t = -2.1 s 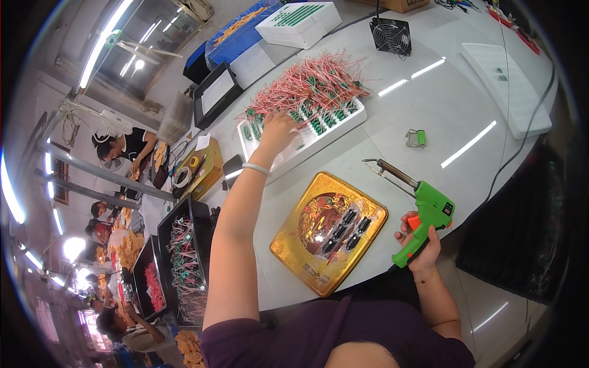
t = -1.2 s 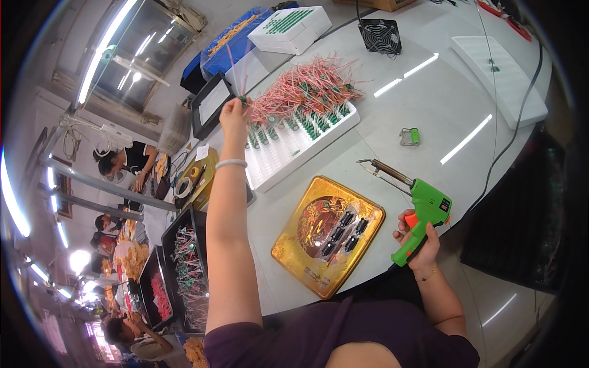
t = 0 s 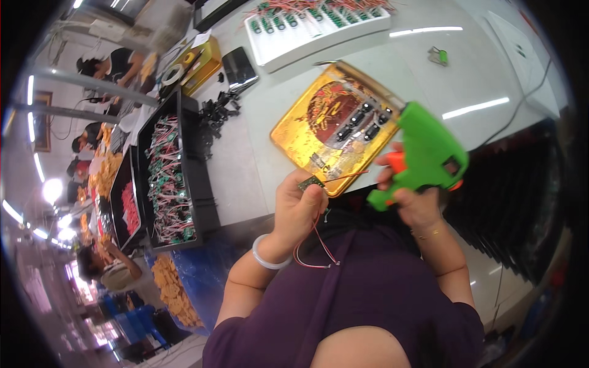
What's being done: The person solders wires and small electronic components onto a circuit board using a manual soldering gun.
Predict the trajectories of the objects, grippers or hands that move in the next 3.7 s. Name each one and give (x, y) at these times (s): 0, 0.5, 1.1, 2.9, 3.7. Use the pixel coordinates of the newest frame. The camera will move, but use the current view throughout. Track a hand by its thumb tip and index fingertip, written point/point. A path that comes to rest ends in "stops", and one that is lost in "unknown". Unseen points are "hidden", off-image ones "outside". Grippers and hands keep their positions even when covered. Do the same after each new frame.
green soldering gun: (427, 150) (418, 152) (419, 152) (452, 170) (436, 185)
small green circuit board with wires: (311, 184) (349, 185) (357, 186) (330, 143) (333, 155)
left hand: (314, 185)/(316, 191) (351, 187)/(352, 192) (368, 184)/(365, 169) (345, 143)/(339, 142) (349, 149)/(343, 153)
right hand: (395, 192)/(392, 144) (367, 188)/(384, 143) (373, 186)/(383, 146) (438, 192)/(428, 167) (433, 208)/(418, 195)

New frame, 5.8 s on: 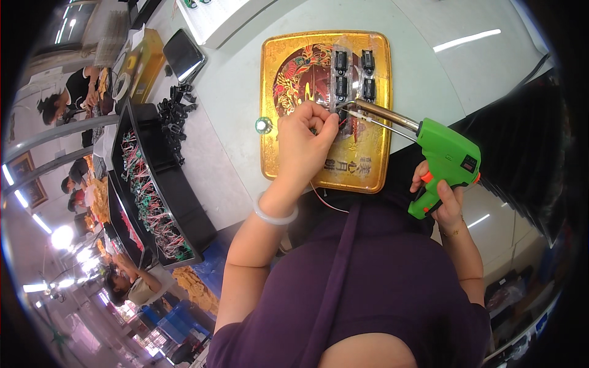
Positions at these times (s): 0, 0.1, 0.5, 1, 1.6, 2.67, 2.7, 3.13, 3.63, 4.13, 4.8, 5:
green soldering gun: (446, 154) (448, 154) (448, 153) (447, 154) (453, 154) (429, 98) (429, 99) (431, 102) (468, 142) (458, 143) (455, 148) (454, 149)
right hand: (442, 183)/(421, 169) (444, 183)/(423, 168) (442, 183)/(424, 169) (441, 180)/(426, 173) (447, 184)/(425, 168) (435, 124)/(401, 101) (435, 125)/(401, 102) (433, 134)/(406, 104) (469, 176)/(442, 149) (458, 175)/(436, 156) (450, 179)/(436, 166) (450, 180)/(436, 168)

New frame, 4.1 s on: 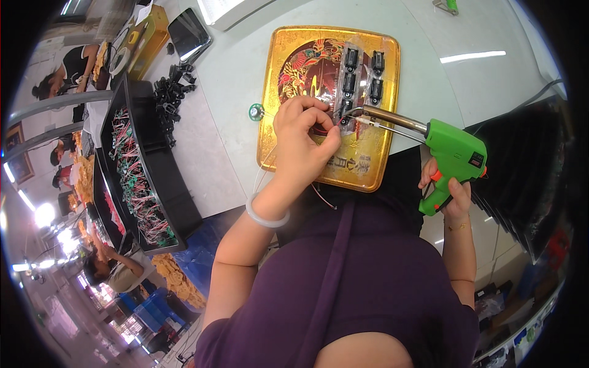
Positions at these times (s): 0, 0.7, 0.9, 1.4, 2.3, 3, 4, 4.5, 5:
green soldering gun: (455, 152) (452, 157) (451, 158) (451, 162) (428, 88) (430, 86) (435, 88) stops
small green circuit board with wires: (317, 132) (317, 131) (318, 131) (318, 130) (321, 131) (313, 119) (133, 103) (123, 120) (105, 115)
left hand: (333, 132)/(326, 132) (334, 133)/(328, 131) (333, 133)/(327, 131) (333, 130)/(327, 131) (335, 131)/(330, 129) (326, 125)/(309, 109) (126, 106)/(130, 98) (120, 117)/(120, 118) (110, 114)/(104, 111)
right hand: (453, 182)/(432, 163) (444, 185)/(431, 172) (444, 187)/(431, 174) (445, 190)/(429, 176) (439, 118)/(399, 101) (438, 114)/(405, 96) (439, 115)/(411, 97) unknown

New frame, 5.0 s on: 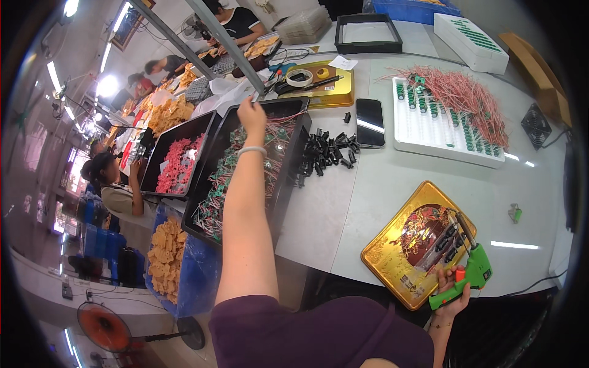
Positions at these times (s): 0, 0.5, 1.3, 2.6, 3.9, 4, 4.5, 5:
green soldering gun: (477, 268) (477, 269) (469, 270) (490, 282) (481, 310) (477, 311) (475, 308) (475, 306)
small green circuit board with wires: hidden hidden (411, 86) (397, 266) (430, 242) (428, 244) stops
left hand: (256, 105)/(253, 97) (287, 140)/(292, 130) (408, 90)/(410, 79) (390, 269)/(388, 263) (441, 249)/(438, 246) (439, 249)/(437, 247) (438, 253)/(434, 251) unknown

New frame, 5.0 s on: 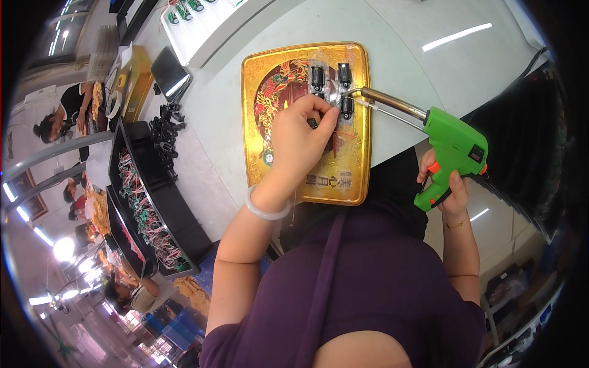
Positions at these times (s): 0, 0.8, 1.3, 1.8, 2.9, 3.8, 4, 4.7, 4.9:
right hand: (457, 174)/(431, 155) (454, 172)/(432, 164) (473, 179)/(433, 156) (469, 175)/(430, 166) (462, 178)/(431, 168) (476, 176)/(430, 166) (475, 171)/(430, 163) unknown

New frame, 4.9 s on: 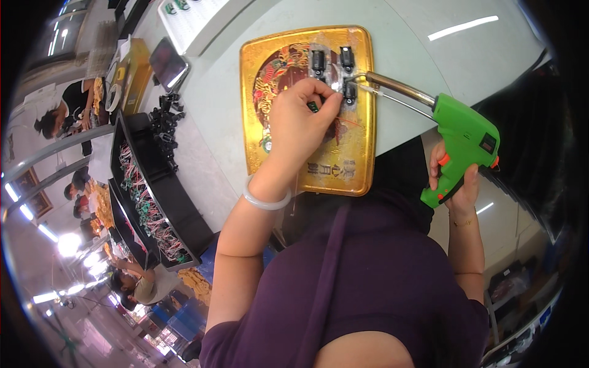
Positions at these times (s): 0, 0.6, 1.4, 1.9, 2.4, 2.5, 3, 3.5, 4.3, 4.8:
green soldering gun: (465, 133) (437, 83) (438, 81) (443, 84) (469, 149) (467, 146) (464, 143) (462, 144) (464, 144) (471, 141)
right hand: (481, 167)/(437, 154) (463, 114)/(405, 86) (457, 110)/(406, 84) (462, 116)/(411, 88) (481, 186)/(438, 149) (479, 183)/(437, 149) (476, 177)/(436, 146) (468, 177)/(434, 147) (470, 177)/(434, 148) (479, 176)/(436, 145)

